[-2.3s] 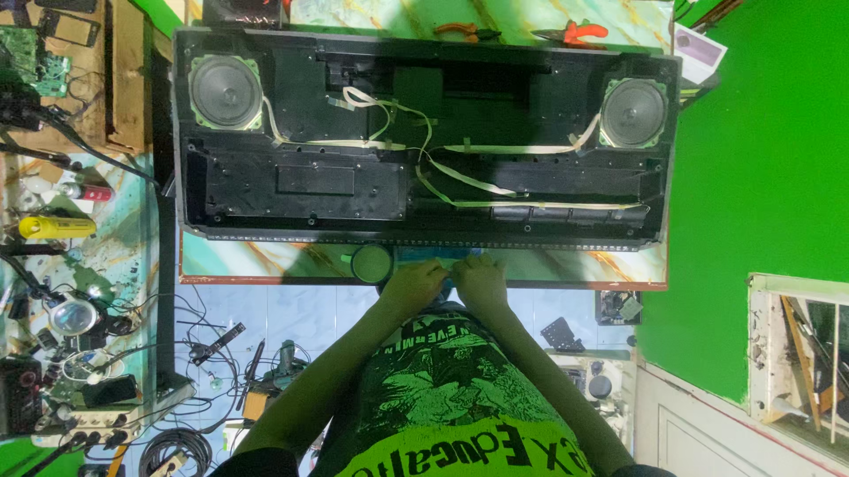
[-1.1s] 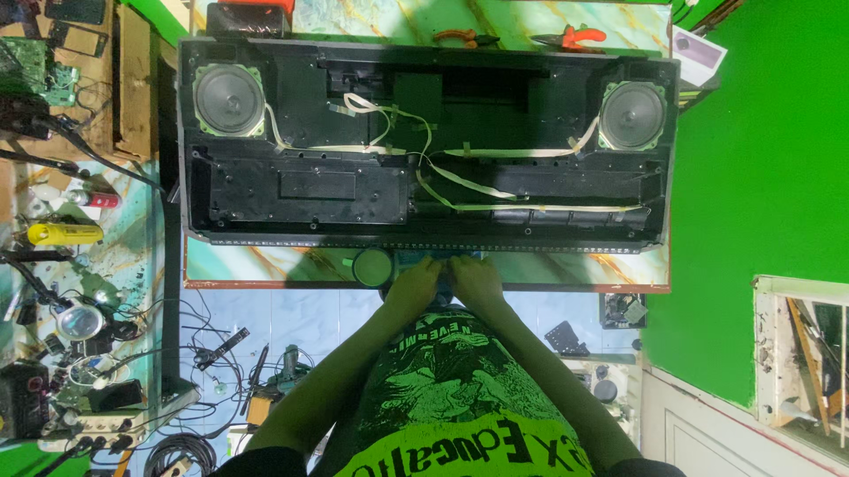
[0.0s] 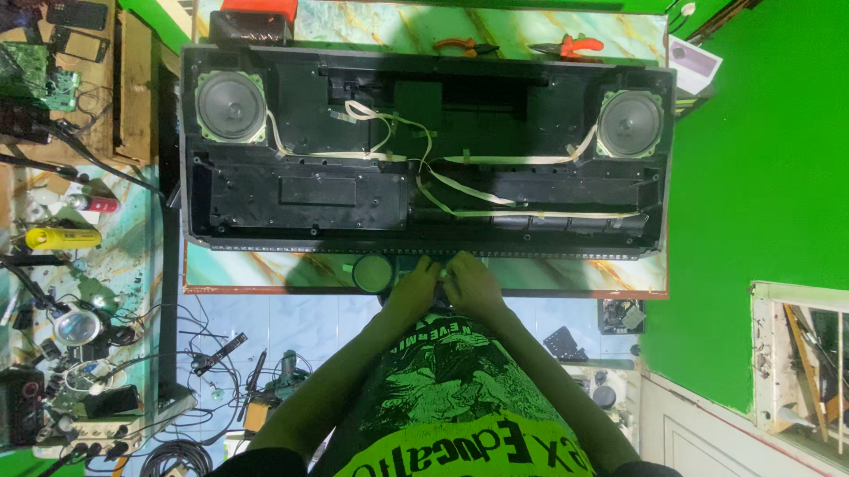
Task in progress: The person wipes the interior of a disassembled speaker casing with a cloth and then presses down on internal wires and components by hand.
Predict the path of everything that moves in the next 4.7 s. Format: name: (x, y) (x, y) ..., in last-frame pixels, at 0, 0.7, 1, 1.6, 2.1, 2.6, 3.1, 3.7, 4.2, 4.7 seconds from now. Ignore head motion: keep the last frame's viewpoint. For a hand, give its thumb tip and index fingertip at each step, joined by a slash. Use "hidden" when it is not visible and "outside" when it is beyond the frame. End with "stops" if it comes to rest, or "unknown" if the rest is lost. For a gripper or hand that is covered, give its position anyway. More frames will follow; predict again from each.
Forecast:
blue wipes packet: (439, 269) (443, 294) (444, 296) (446, 296) (448, 298) (444, 304) stops
left hand: (435, 284)/(438, 270) (445, 284)/(442, 266) (447, 287)/(443, 267) (439, 281)/(437, 271) (450, 282)/(450, 264) (447, 282)/(444, 276) (447, 285)/(453, 270) (443, 287)/(442, 251) (445, 280)/(441, 254) (452, 292)/(444, 261)
right hand: (446, 280)/(451, 273) (451, 280)/(451, 268) (446, 280)/(446, 264) (459, 273)/(456, 264) (450, 275)/(450, 260) (473, 266)/(464, 255) (479, 263)/(485, 258) (467, 249)/(478, 241) (463, 268)/(454, 246) (458, 266)/(456, 251)

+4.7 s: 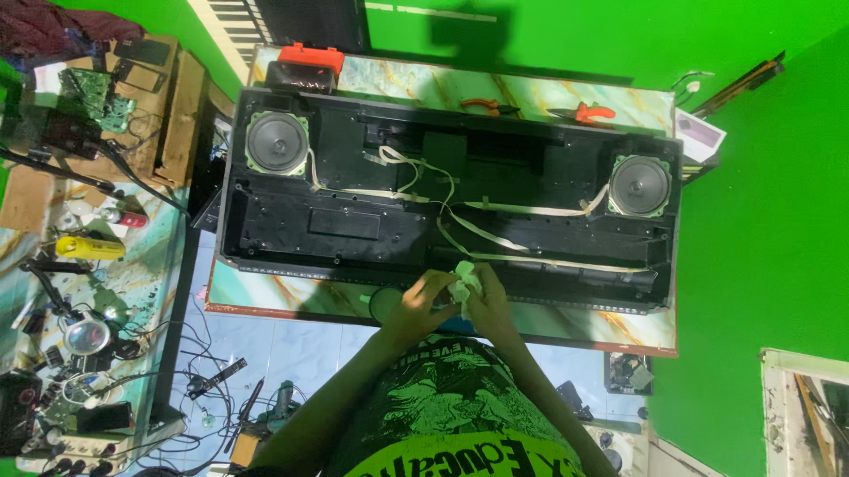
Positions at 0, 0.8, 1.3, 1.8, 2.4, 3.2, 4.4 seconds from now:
white cloth wipe: (464, 284) (425, 280) (409, 289) (404, 293) (417, 287) (418, 291) (411, 287)
green mug: (383, 306) hidden hidden (408, 303) (404, 299) stops
left hand: (461, 307)/(456, 277) (401, 294)/(406, 279) (401, 293)/(406, 284) (403, 294)/(401, 299) (401, 322)/(381, 281) (411, 322)/(391, 270) (403, 320)/(392, 273)
right hand: (468, 286)/(466, 272) (424, 293)/(426, 265) (407, 296)/(413, 276) (414, 305)/(401, 279) (418, 291)/(417, 276) (420, 296)/(417, 279) (412, 294)/(416, 281)

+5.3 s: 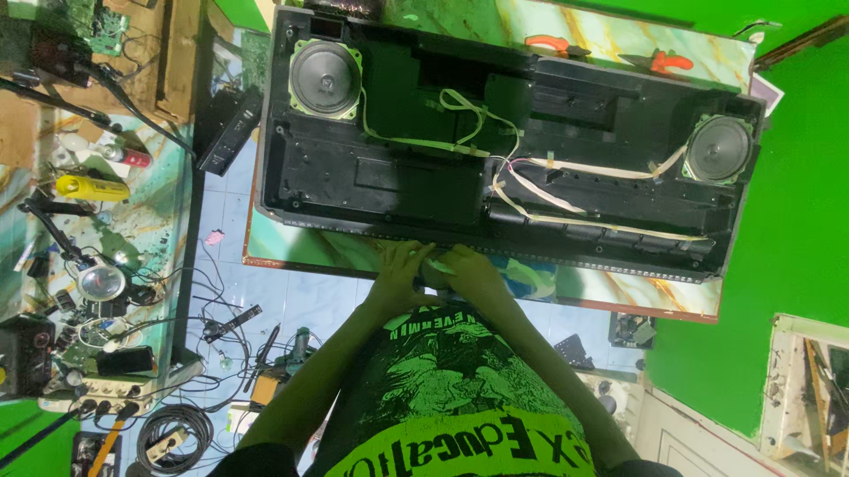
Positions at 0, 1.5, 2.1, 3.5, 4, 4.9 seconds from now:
white cloth wipe: (440, 265) (454, 251) (482, 200) (462, 212) (449, 223) (464, 186)
left hand: (442, 305)/(431, 245) (440, 251)/(440, 235) (434, 206)/(436, 193) stops
right hand: (442, 274)/(437, 257) (445, 263)/(453, 243) (475, 213)/(486, 188) (461, 222)/(459, 206) (451, 236)/(447, 228) (463, 194)/(468, 183)

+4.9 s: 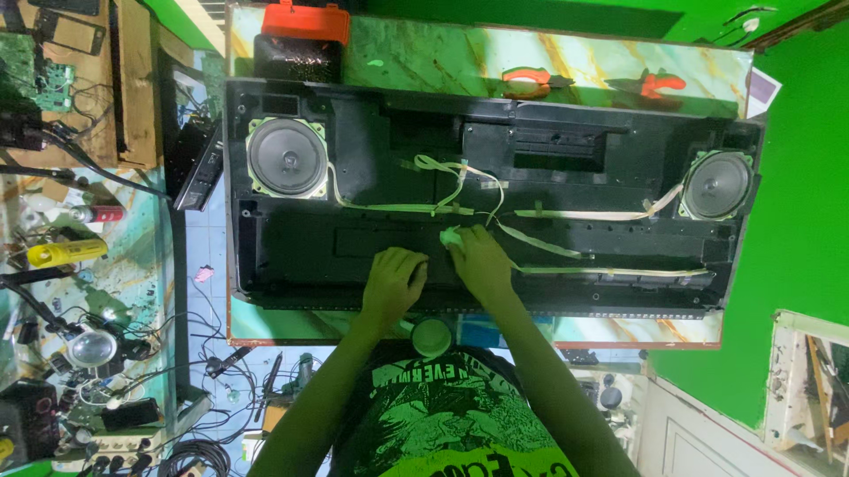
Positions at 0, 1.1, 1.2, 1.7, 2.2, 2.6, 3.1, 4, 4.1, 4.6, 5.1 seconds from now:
white cloth wipe: (451, 237) (439, 239) (436, 238) (434, 240) (429, 264) (425, 264) (414, 247) (417, 238) (417, 236) (413, 235) (446, 235)
left hand: (424, 268)/(423, 259) (414, 266)/(415, 256) (415, 267)/(415, 257) (411, 265)/(414, 258) (413, 268)/(411, 257) (417, 265)/(415, 254) (412, 263)/(412, 252) (411, 266)/(411, 254) (412, 265)/(414, 256) (404, 263)/(408, 252) (411, 265)/(412, 255)
right hand: (451, 246)/(456, 233) (440, 248)/(443, 233) (438, 247)/(438, 234) (438, 253)/(439, 237) (437, 276)/(433, 260) (431, 281)/(428, 265) (424, 264)/(419, 252) (418, 254)/(413, 240) (421, 251)/(416, 236) (421, 251)/(412, 236) (450, 247)/(448, 240)

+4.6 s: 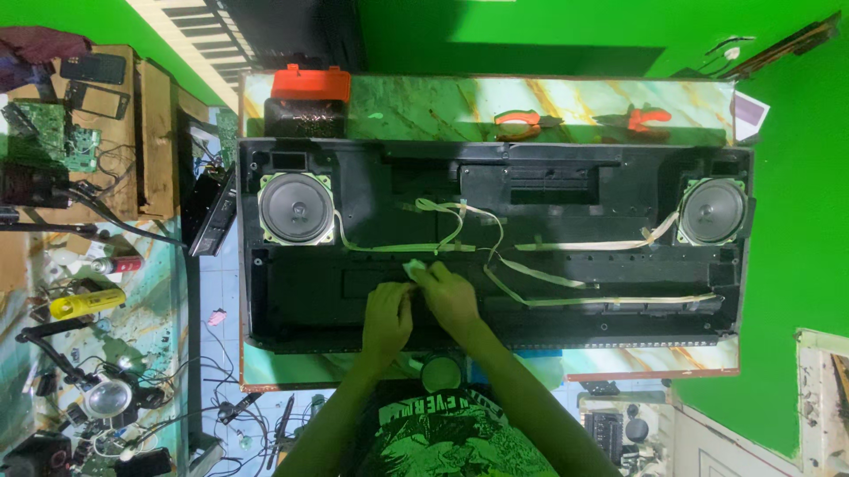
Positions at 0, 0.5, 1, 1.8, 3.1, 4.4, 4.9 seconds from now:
white cloth wipe: (415, 269) (448, 267) (448, 268) (442, 267) (454, 274) stops
left hand: (407, 297)/(411, 286) (414, 298)/(415, 289) (417, 291)/(417, 275) (425, 296)/(423, 277) (422, 286)/(423, 274) stops
right hand: (424, 284)/(414, 270) (452, 279)/(449, 272) (453, 283)/(444, 267) (445, 285)/(442, 269) (455, 281)/(458, 270) (445, 280)/(447, 273) (453, 281)/(453, 267)

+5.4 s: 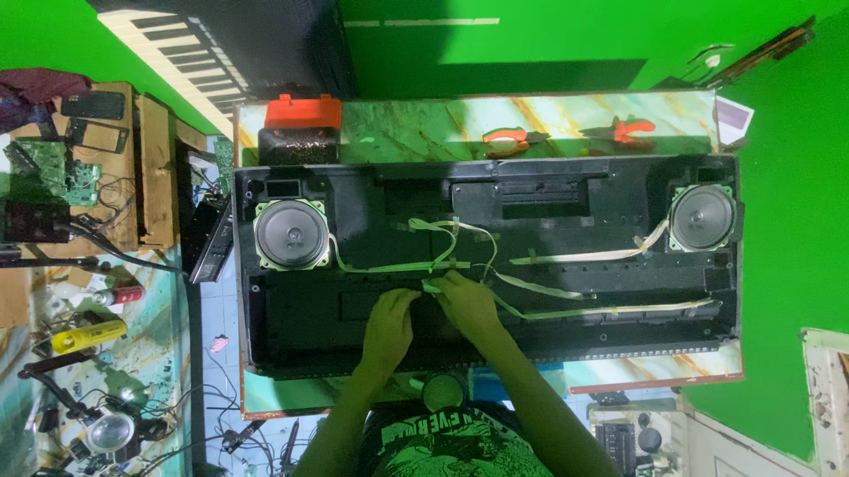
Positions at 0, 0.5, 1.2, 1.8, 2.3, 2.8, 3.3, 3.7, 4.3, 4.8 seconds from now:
white cloth wipe: (430, 286) (426, 308) (424, 294) (427, 306) (428, 338) (425, 336) (421, 339) (455, 335) (440, 304) (430, 295)
left hand: (408, 308)/(416, 292) (412, 312)/(414, 296) (407, 315)/(410, 301) (410, 318)/(414, 303) (410, 315)/(414, 302) (409, 316)/(413, 303) (409, 316)/(412, 302) (419, 326)/(422, 315) (419, 319)/(420, 305) (415, 315)/(416, 302)
right hand: (437, 295)/(433, 282) (440, 316)/(428, 302) (434, 304)/(428, 290) (438, 315)/(430, 305) (442, 344)/(433, 332) (436, 338)/(429, 330) (419, 341)/(421, 334) (457, 338)/(463, 331) (444, 315)/(447, 303) (432, 309)/(430, 295)

